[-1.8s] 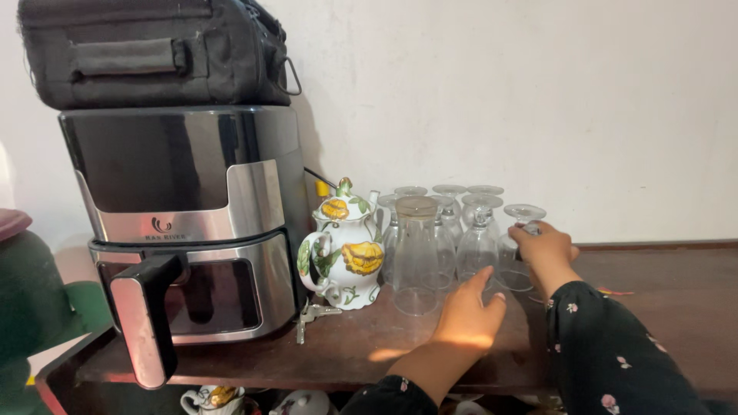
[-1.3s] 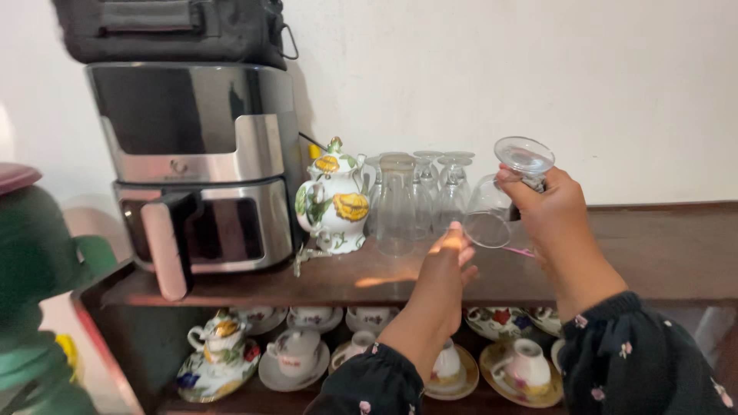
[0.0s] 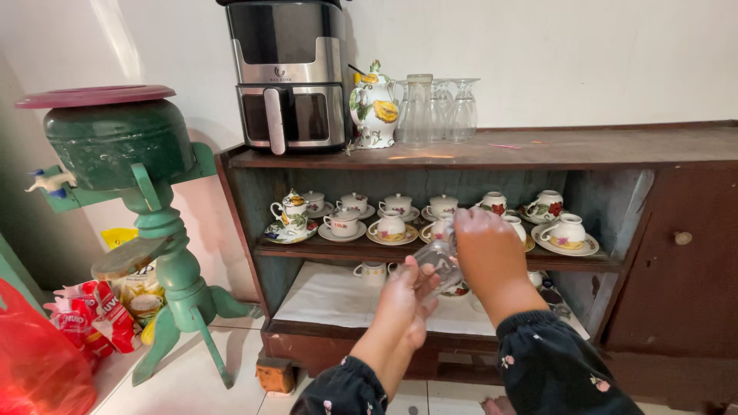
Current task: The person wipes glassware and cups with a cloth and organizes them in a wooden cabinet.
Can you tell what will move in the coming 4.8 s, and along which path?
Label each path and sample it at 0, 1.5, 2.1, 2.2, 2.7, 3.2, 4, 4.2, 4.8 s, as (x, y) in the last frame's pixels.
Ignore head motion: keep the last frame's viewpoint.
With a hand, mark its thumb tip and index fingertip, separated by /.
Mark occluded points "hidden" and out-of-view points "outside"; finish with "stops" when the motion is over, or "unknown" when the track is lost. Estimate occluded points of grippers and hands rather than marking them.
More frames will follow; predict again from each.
clear stemmed glass: (442, 261) (424, 288) (428, 291) (434, 290) (440, 318) (436, 304) (439, 260) (435, 259) (426, 264)
small grey cloth: hidden (453, 280) (444, 305) (446, 307) (446, 342) (442, 327) (461, 290) (461, 285) (431, 258)
left hand: (410, 258)/(419, 261) (412, 264)/(411, 275) (425, 269)/(414, 281) (433, 268)/(418, 277) (449, 286)/(415, 289) (455, 270)/(431, 270) (449, 281)/(440, 250) (455, 288)/(434, 245) (422, 272)/(430, 257)
right hand: (462, 234)/(463, 222) (455, 306)/(455, 296) (438, 322)/(448, 281) (436, 322)/(449, 293) (436, 355)/(429, 345) (420, 333)/(423, 323) (442, 291)/(435, 295) (443, 287)/(447, 284) (418, 304)/(427, 258)

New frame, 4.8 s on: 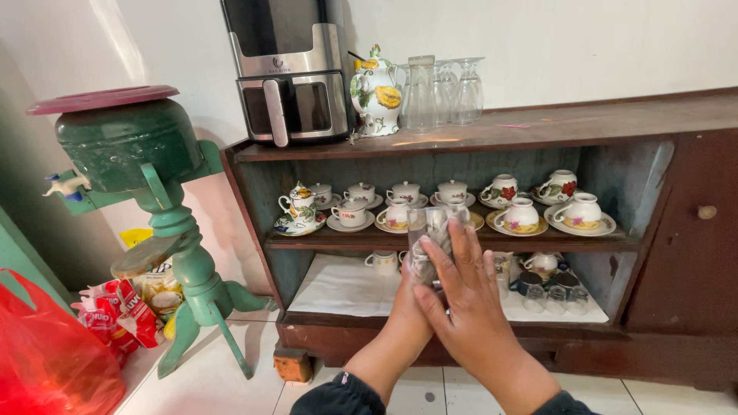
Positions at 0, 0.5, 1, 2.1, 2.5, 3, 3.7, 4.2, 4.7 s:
clear stemmed glass: (434, 248) (461, 266) (474, 250) (482, 298) (469, 283) (453, 283) (461, 284) (467, 286) (445, 282)
small grey cloth: (436, 240) (496, 231) (512, 232) (492, 226) (456, 236) (489, 260) (470, 252) (455, 247) (479, 236)
left hand: (429, 256)/(438, 240) (472, 303)/(454, 252) (481, 303)/(471, 296) (493, 341)/(491, 345) (487, 323)/(487, 328) (472, 314)/(476, 314) (438, 305)/(434, 299) (447, 310)/(443, 295) (480, 301)/(482, 297)
right hand: (423, 287)/(431, 240) (461, 241)/(476, 215) (463, 244)/(511, 204) (522, 246)/(465, 217) (526, 230)/(443, 243) (484, 259)/(462, 261) (428, 289)/(441, 277) (474, 238)/(450, 251) (475, 252)/(466, 245)

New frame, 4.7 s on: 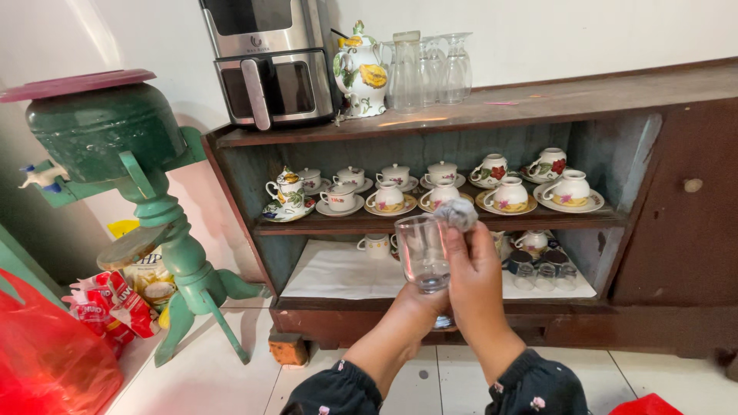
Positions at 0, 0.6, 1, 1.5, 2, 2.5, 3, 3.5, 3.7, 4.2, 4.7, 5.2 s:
clear stemmed glass: (426, 263) (417, 263) (444, 284) (475, 271) (490, 258) (490, 253) (485, 257) (484, 256) (485, 256) (494, 264) stops
small grey cloth: (457, 214) (462, 272) hidden hidden hidden hidden hidden hidden hidden (470, 308) (449, 246) (447, 87)
left hand: (460, 281)/(463, 276) (434, 288)/(436, 286) (450, 314)/(450, 321) (450, 269)/(468, 297) (469, 271)/(474, 278) (476, 262)/(477, 267) (473, 266)/(474, 270) (473, 266)/(472, 270) (472, 269)/(471, 273) (457, 307)/(458, 305) (442, 253)/(436, 240) (443, 102)/(435, 82)
right hand: (452, 231)/(443, 225) (466, 282)/(460, 258) (455, 318)/(448, 265) (464, 292)/(479, 258) (477, 272)/(493, 260) (478, 264)/(497, 256) (479, 276)/(500, 264) (479, 278)/(500, 265) (478, 277)/(501, 266) (468, 305)/(479, 294) (451, 243)/(457, 231) (451, 88)/(453, 76)

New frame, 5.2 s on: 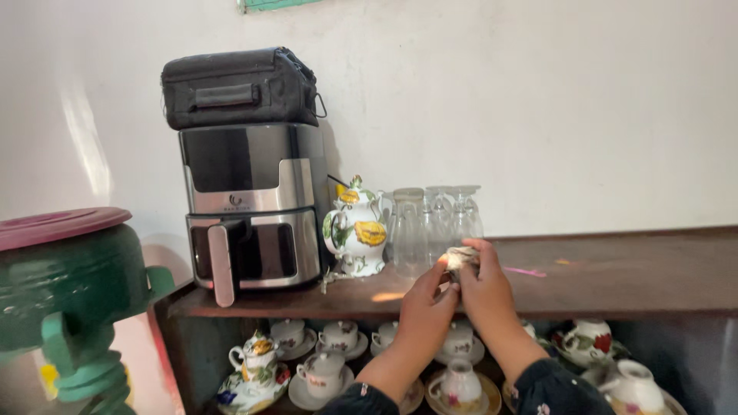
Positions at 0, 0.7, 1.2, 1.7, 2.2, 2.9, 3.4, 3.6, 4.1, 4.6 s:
clear stemmed glass: (466, 217) (458, 222) (457, 233) outside outside outside outside outside outside outside
small grey cloth: (461, 262) (464, 208) (473, 208) outside outside outside outside outside outside hidden
left hand: (456, 287)/(445, 255) (439, 255)/(429, 240) (404, 274)/(418, 267) outside outside outside outside outside outside outside
right hand: (466, 262)/(468, 244) (448, 212)/(467, 206) (456, 209)/(457, 210) outside outside outside outside outside outside outside

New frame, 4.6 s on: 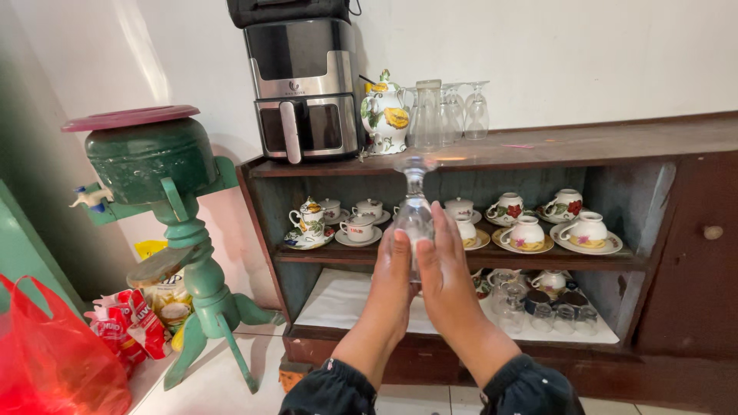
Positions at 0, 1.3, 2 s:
clear stemmed glass: (414, 219) (406, 234) (399, 254)
small grey cloth: hidden (425, 263) (413, 240)
left hand: (400, 229)/(421, 221) (389, 227)/(419, 225) (386, 237)/(409, 240)
right hand: (422, 243)/(434, 210) (416, 273)/(434, 256) (413, 254)/(415, 231)

